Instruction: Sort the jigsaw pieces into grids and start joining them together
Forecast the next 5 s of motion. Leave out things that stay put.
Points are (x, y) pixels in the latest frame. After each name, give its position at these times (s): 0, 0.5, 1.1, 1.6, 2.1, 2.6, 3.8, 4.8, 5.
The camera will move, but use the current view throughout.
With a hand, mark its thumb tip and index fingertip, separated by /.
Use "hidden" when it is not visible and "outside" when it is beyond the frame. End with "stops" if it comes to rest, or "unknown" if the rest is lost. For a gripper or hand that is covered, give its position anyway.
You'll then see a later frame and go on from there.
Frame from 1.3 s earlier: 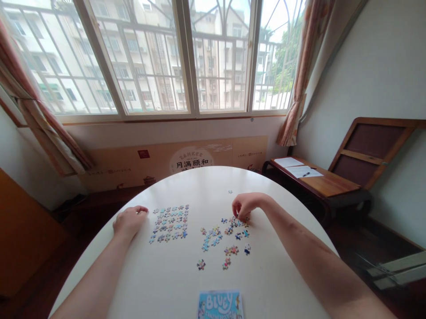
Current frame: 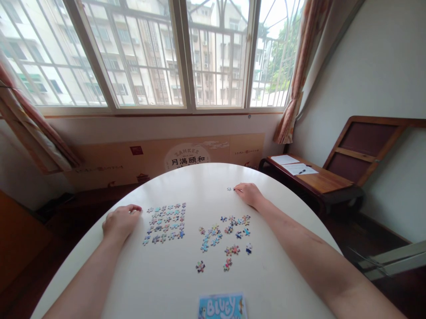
dark blue jigsaw piece: (224, 219) (224, 219) (224, 219) (223, 220) (239, 195) hidden (239, 190) stops
right hand: (237, 190)/(233, 190) (236, 191)/(232, 190) (235, 189)/(232, 189) (226, 221)/(220, 219) (241, 196)/(239, 198) (235, 193)/(232, 190) (243, 192)/(239, 191) (235, 188)/(230, 186) (211, 214)/(210, 218)

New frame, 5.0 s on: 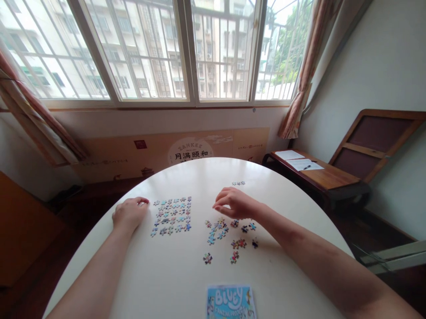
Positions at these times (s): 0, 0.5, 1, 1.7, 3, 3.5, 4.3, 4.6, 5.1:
multicoloured jigsaw piece: (208, 223) (224, 202) (250, 186) (248, 182) hidden hidden hidden hidden hidden
pale blue and tan jigsaw piece: (222, 222) (222, 222) (222, 222) (222, 222) (239, 193) (237, 191) (236, 187) stops
right hand: (217, 208)/(216, 212) (225, 203)/(226, 207) (253, 187)/(250, 188) (250, 182)/(247, 183) (240, 189)/(242, 192) (241, 191)/(237, 193) (238, 188)/(235, 189) (238, 188)/(235, 189) (242, 196)/(240, 196)

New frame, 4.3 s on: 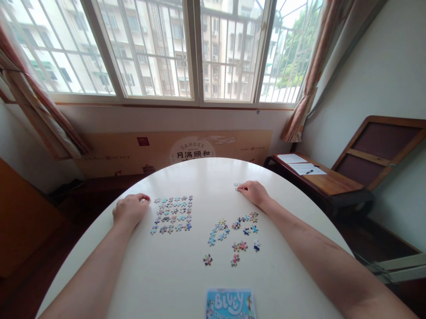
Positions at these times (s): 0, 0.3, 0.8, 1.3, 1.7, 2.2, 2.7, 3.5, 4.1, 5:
pastel jigsaw piece: (254, 214) (254, 214) (254, 214) (252, 210) (246, 194) (246, 194) (245, 191) (242, 188) stops
blue and brown jigsaw piece: hidden hidden (241, 219) (241, 219) (241, 219) (241, 219) (241, 219) (241, 219) (240, 218) (248, 191)
right hand: (240, 190)/(237, 190) (240, 190)/(237, 190) (244, 198)/(242, 198) (254, 212)/(256, 209) (248, 191)/(249, 193) (251, 196)/(245, 194) (246, 191)/(243, 192) (245, 189)/(242, 189) (243, 221)/(242, 217) (251, 194)/(250, 194)

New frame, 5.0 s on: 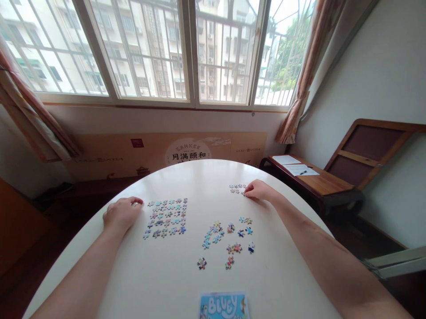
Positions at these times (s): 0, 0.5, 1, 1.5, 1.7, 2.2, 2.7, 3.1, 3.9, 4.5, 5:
light blue jigsaw piece: (242, 219) (242, 219) (242, 219) (242, 205) (249, 198) (250, 198) (248, 195) (248, 192) stops
right hand: (247, 196)/(245, 196) (244, 193)/(243, 192) (243, 204)/(242, 203) (244, 208)/(247, 208) (251, 197)/(257, 202) (255, 201)/(249, 199) (252, 197)/(248, 194) (252, 192)/(249, 193) (249, 191)/(246, 191) (234, 229)/(229, 223) (232, 230)/(230, 226)

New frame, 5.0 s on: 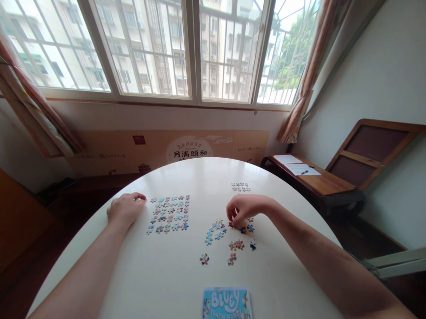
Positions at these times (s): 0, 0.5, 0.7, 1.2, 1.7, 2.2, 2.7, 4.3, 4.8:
orange and brown jigsaw piece: (232, 223) (235, 204) (237, 204) (238, 203) (238, 197) (236, 194) stops
yellowish jigsaw piece: (251, 219) (251, 219) (251, 219) (251, 219) (251, 219) (251, 219) (251, 219) (245, 200) (242, 196)
right hand: (234, 227)/(232, 223) (238, 208)/(238, 207) (237, 205)/(243, 208) (242, 205)/(237, 204) (241, 198)/(237, 198) (240, 195)/(237, 196) (240, 195)/(237, 196) (248, 200)/(246, 203) (244, 196)/(240, 196)

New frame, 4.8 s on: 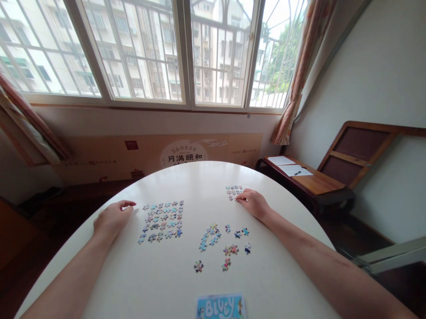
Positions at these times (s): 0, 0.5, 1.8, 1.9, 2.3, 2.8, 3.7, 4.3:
blue and white jigsaw piece: (227, 229) (227, 229) (240, 211) (244, 205) (242, 199) stops
right hand: (238, 199)/(235, 200) (240, 198)/(235, 198) (243, 212)/(239, 213) (247, 205)/(243, 207) (245, 199)/(241, 200) stops

